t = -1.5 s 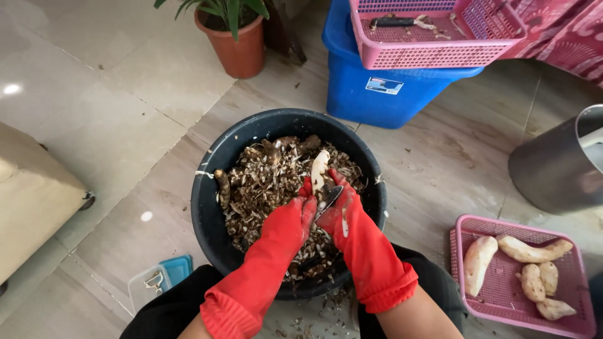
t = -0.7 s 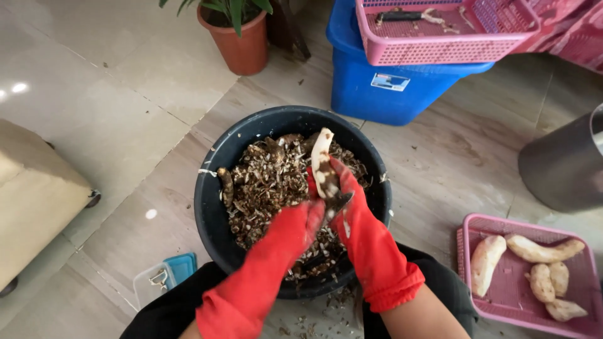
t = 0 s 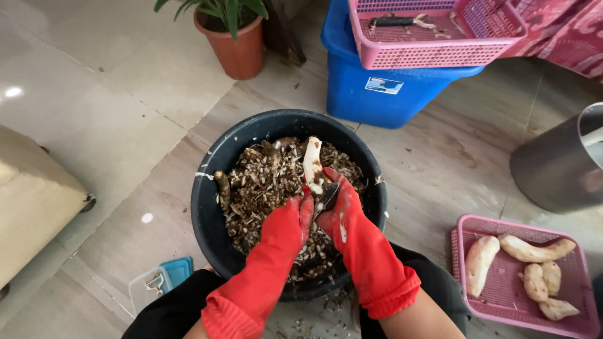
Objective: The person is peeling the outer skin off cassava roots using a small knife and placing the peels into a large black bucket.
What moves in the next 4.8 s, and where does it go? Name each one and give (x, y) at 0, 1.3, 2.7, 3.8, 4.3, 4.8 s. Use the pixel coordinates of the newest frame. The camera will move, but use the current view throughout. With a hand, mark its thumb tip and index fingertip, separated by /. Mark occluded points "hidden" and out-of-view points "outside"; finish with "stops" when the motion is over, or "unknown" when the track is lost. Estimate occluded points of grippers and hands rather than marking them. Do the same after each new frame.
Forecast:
long bulb-ended cassava root: (313, 166) (332, 175) (313, 167) (309, 161) (299, 168) (299, 166)
small yellow-handled knife: (322, 202) (336, 209) (315, 206) (308, 183) (298, 165) (300, 171)
left hand: (311, 200)/(304, 204) (327, 214)/(323, 213) (304, 194)/(305, 216) (301, 188)/(295, 190) (293, 173)/(282, 175) (300, 183)/(291, 186)
right hand: (324, 171)/(317, 176) (334, 163)/(322, 168) (322, 165)/(317, 169) (329, 154)/(311, 155) (312, 165)/(302, 166) (319, 167)/(313, 168)

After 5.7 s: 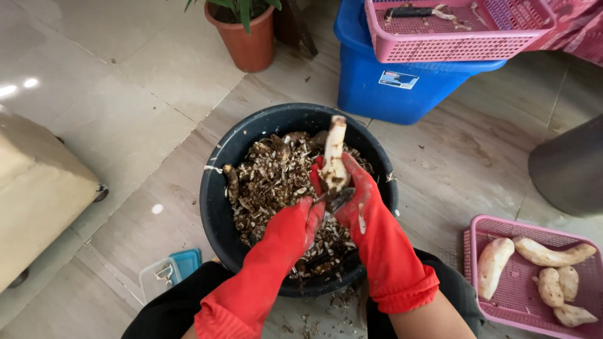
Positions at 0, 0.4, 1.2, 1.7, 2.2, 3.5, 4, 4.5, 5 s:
long bulb-ended cassava root: (334, 158) (327, 157) (331, 158) (329, 163) (334, 163) (316, 185) (321, 207) (330, 244) (327, 237)
small yellow-handled knife: (330, 201) (325, 184) (326, 193) (319, 180) (327, 185) (294, 178) (295, 198) (303, 232) (294, 232)
left hand: (317, 208)/(313, 206) (316, 188)/(312, 184) (319, 196)/(320, 196) (309, 181)/(318, 187) (316, 186)/(324, 201) (291, 189)/(292, 158) (300, 203)/(293, 180) (316, 240)/(299, 202) (305, 241)/(293, 207)
right hand: (342, 155)/(329, 157) (338, 158)/(329, 158) (337, 156)/(323, 161) (338, 155)/(323, 160) (338, 157)/(323, 158) (305, 197)/(317, 165) (315, 221)/(325, 188) (314, 256)/(323, 215) (314, 268)/(323, 218)

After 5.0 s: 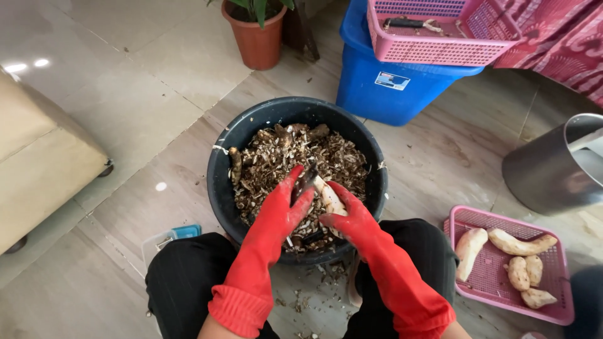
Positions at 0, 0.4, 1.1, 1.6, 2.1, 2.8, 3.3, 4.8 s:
long bulb-ended cassava root: (329, 199) (329, 197) (330, 187) (333, 205) (335, 208) (337, 203) (332, 161) (323, 145)
small yellow-handled knife: (302, 186) (306, 185) (305, 180) (308, 193) (307, 188) (304, 185) (327, 196) (312, 150)
left hand: (313, 191)/(302, 168) (315, 190)/(305, 170) (311, 186)/(306, 176) (320, 198)/(307, 166) (317, 198)/(310, 166) (312, 191)/(310, 161) (337, 200)/(321, 158) (317, 159)/(308, 136)
right hand: (317, 223)/(326, 184) (320, 218)/(332, 180) (340, 208)/(336, 171) (328, 210)/(326, 183) (335, 193)/(323, 193) (343, 188)/(321, 192) (340, 158)/(331, 158) (331, 141)/(323, 136)

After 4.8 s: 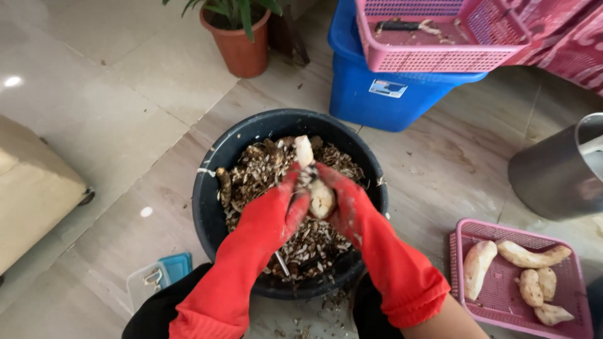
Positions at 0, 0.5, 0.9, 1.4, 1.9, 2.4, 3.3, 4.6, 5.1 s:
long bulb-ended cassava root: (313, 177) (312, 181) (311, 184) (307, 181) (319, 173) (329, 164) (331, 172) (346, 172) (340, 171)
small yellow-handled knife: (300, 188) (299, 193) (294, 191) (291, 194) (290, 191) (323, 211) (309, 206) (325, 208) (303, 204)
left hand: (306, 201)/(295, 170) (305, 206)/(297, 176) (299, 197)/(287, 175) (300, 202)/(285, 180) (300, 193)/(279, 162) (339, 216)/(317, 177) (323, 203)/(316, 204) (334, 212)/(322, 170) (317, 202)/(314, 184)
right hand: (321, 174)/(313, 165) (321, 181)/(315, 169) (308, 188)/(308, 170) (290, 220)/(301, 172) (331, 168)/(320, 170) (338, 163)/(322, 172) (335, 164)/(314, 164) (357, 167)/(341, 165) (353, 163)/(334, 167)

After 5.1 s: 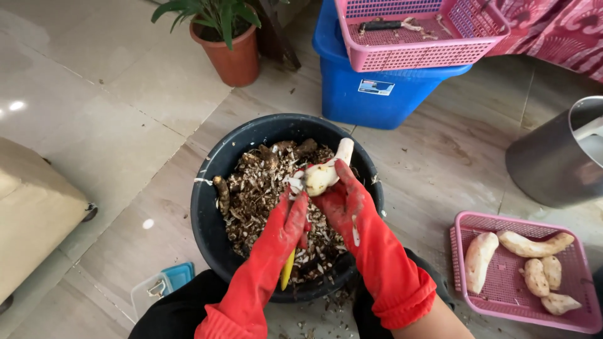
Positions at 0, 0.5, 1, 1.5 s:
small yellow-handled knife: (291, 204) (310, 204) (308, 210) (306, 204)
left hand: (303, 201)/(303, 184) (328, 209)/(309, 184) (328, 217)/(292, 177) (325, 208)/(289, 171)
right hand: (341, 162)/(323, 167) (339, 164)/(331, 168) (336, 164)/(329, 163) (328, 165)/(329, 167)

